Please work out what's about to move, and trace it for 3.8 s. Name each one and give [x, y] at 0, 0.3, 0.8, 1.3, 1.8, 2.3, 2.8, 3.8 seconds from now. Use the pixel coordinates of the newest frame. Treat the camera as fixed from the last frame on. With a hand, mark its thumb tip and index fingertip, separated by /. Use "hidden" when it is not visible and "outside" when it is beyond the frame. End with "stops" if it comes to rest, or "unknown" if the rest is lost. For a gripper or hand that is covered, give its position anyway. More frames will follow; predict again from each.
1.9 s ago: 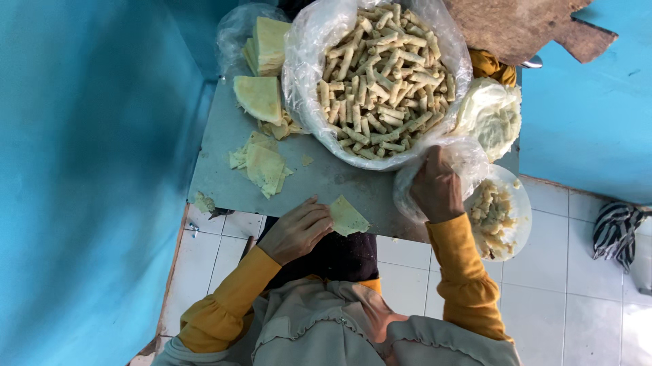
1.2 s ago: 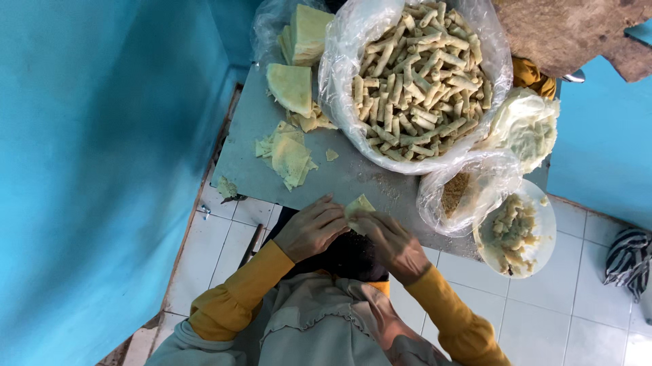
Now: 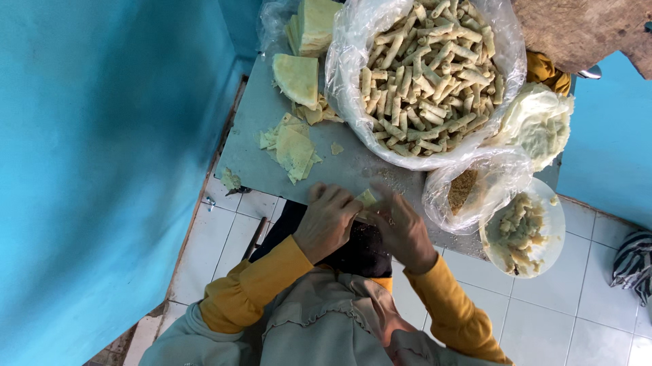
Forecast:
thin pastry wrapper: hidden hidden hidden hidden hidden [294, 150] [284, 133] [376, 209]
left hand: [352, 216]/[359, 207] [354, 222]/[360, 206] [356, 203]/[357, 200] [356, 210]/[359, 198] [365, 212]/[368, 183] [279, 171]/[274, 146] [268, 160]/[265, 139] [358, 231]/[360, 219]
right hand: [373, 214]/[376, 182] [372, 216]/[372, 191] [375, 204]/[378, 176] [377, 204]/[381, 178] [382, 215]/[381, 184] [422, 158]/[422, 127] [295, 149]/[301, 122] [527, 233]/[526, 209]

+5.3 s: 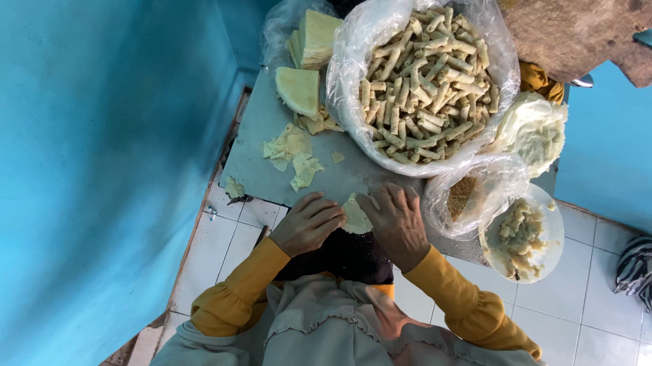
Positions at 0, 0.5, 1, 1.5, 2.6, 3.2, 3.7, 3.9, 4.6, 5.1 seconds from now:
left hand: [337, 225]/[343, 217] [340, 228]/[342, 220] [341, 230]/[345, 224] [340, 229]/[339, 224] [340, 229]/[343, 221] [342, 229]/[347, 220] [349, 227]/[352, 215] [350, 221]/[350, 215] [343, 219]/[346, 210] [345, 230]/[347, 207]
right hand: [374, 217]/[361, 198] [379, 250]/[368, 227] [456, 189]/[467, 179] [473, 183]/[480, 172] [377, 237]/[369, 226] [365, 236]/[361, 216] [368, 228]/[359, 198] [363, 222]/[360, 191] [370, 214]/[367, 185] [374, 222]/[367, 200]

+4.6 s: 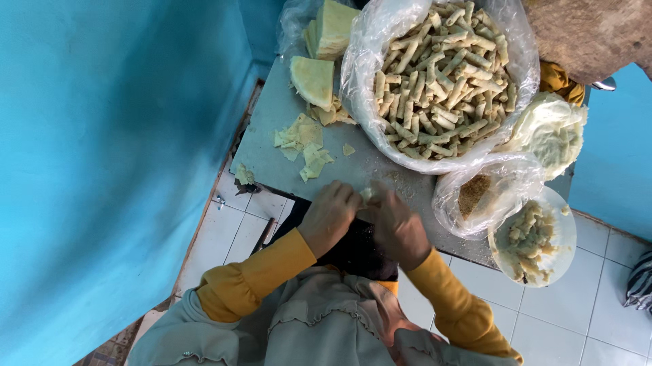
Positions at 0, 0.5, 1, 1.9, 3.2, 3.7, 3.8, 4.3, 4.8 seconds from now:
wedge-shaped stack of pastry wrappers: [314, 81] [314, 81] [314, 81] [313, 83] [410, 220] [387, 225] [401, 213] [389, 216] [372, 241]
left hand: [350, 212]/[354, 203] [352, 223]/[355, 200] [363, 204]/[353, 167] [311, 97]/[305, 59] [382, 220]/[400, 165] [351, 204]/[387, 165] [360, 207]/[396, 171] [340, 200]/[377, 171] [346, 221]/[368, 182]
right hand: [378, 208]/[376, 178] [381, 216]/[376, 193] [378, 204]/[378, 176] [438, 194]/[436, 180] [408, 235]/[435, 218] [402, 236]/[425, 234] [407, 234]/[426, 226] [388, 243]/[405, 231] [380, 253]/[399, 249]

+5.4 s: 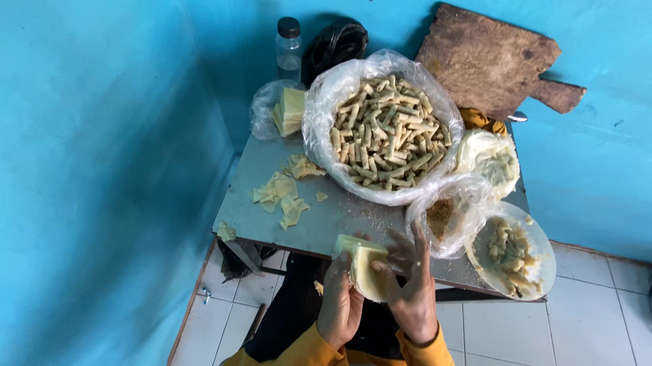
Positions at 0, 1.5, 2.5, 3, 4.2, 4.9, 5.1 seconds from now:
wedge-shaped stack of pastry wrappers: [365, 266] [271, 198] stops
left hand: [343, 254]/[361, 237] [282, 203]/[245, 182] [354, 271]/[353, 259] [350, 267]/[349, 258] [350, 264]/[347, 256] [344, 250]/[333, 236] [341, 250]/[331, 241]
right hand: [380, 265]/[418, 224] [379, 267]/[370, 240] [494, 248]/[488, 242] [388, 250]/[363, 229] [400, 257]/[377, 249] [443, 199]/[447, 194] [399, 222]/[398, 221]

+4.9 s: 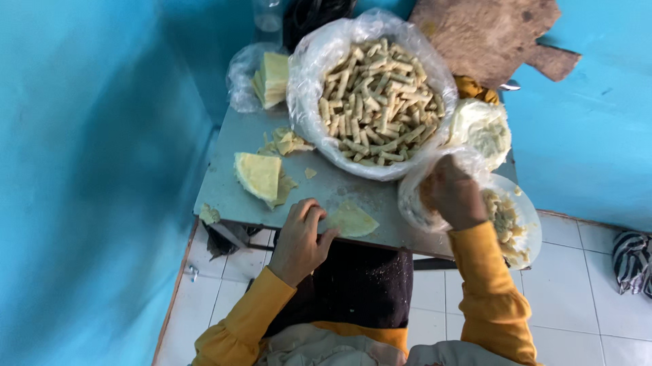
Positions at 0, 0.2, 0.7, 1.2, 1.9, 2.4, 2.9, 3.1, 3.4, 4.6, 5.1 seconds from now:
thin pastry wrapper: [351, 221] [351, 220] [350, 219] [352, 218] [347, 215] [349, 210] [346, 208] [349, 211] [353, 209] [338, 192] [350, 178]
left hand: [336, 228]/[323, 214] [332, 228]/[321, 219] [331, 224]/[324, 220] [336, 233]/[339, 224] [335, 230]/[340, 223] [339, 232]/[341, 222] [341, 212]/[339, 206] [337, 225]/[340, 214] [339, 223]/[341, 210] [319, 201]/[325, 179] [319, 200]/[326, 179]
right hand: [433, 173]/[437, 168] [390, 198]/[389, 197] [377, 223]/[370, 215] [375, 216]/[373, 203] [358, 236]/[354, 215] [361, 225]/[359, 206] [356, 212]/[353, 194] [360, 221]/[359, 209] [359, 206]/[359, 190] [357, 200]/[342, 171] [378, 156]/[372, 144]

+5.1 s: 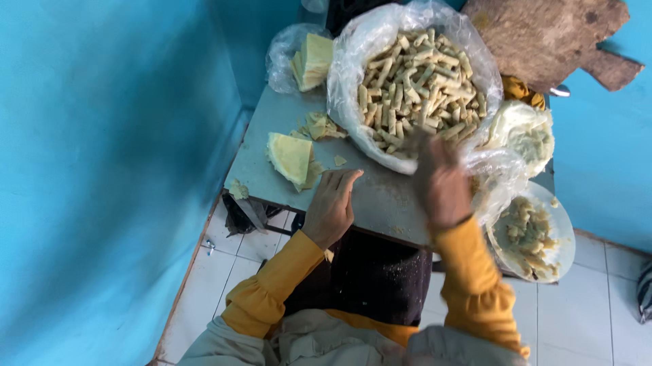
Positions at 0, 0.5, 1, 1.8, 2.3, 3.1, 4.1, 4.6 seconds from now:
thin pastry wrapper: [383, 173] [398, 160] [412, 146] hidden hidden hidden hidden hidden
thin pastry wrapper: hidden hidden hidden hidden hidden [360, 203] [379, 213] [371, 209]
left hand: [348, 191]/[359, 172] [349, 192]/[359, 173] [346, 195]/[359, 175] [362, 206]/[367, 186] [358, 220]/[363, 206] [344, 218]/[342, 197] [362, 237]/[365, 219] [357, 234]/[359, 219]
right hand: [414, 154]/[410, 141] [395, 132]/[395, 103] [425, 135]/[414, 116] [287, 164]/[286, 123] [298, 161]/[289, 125] [381, 222]/[374, 200] [528, 229]/[515, 222] [388, 209]/[367, 186]

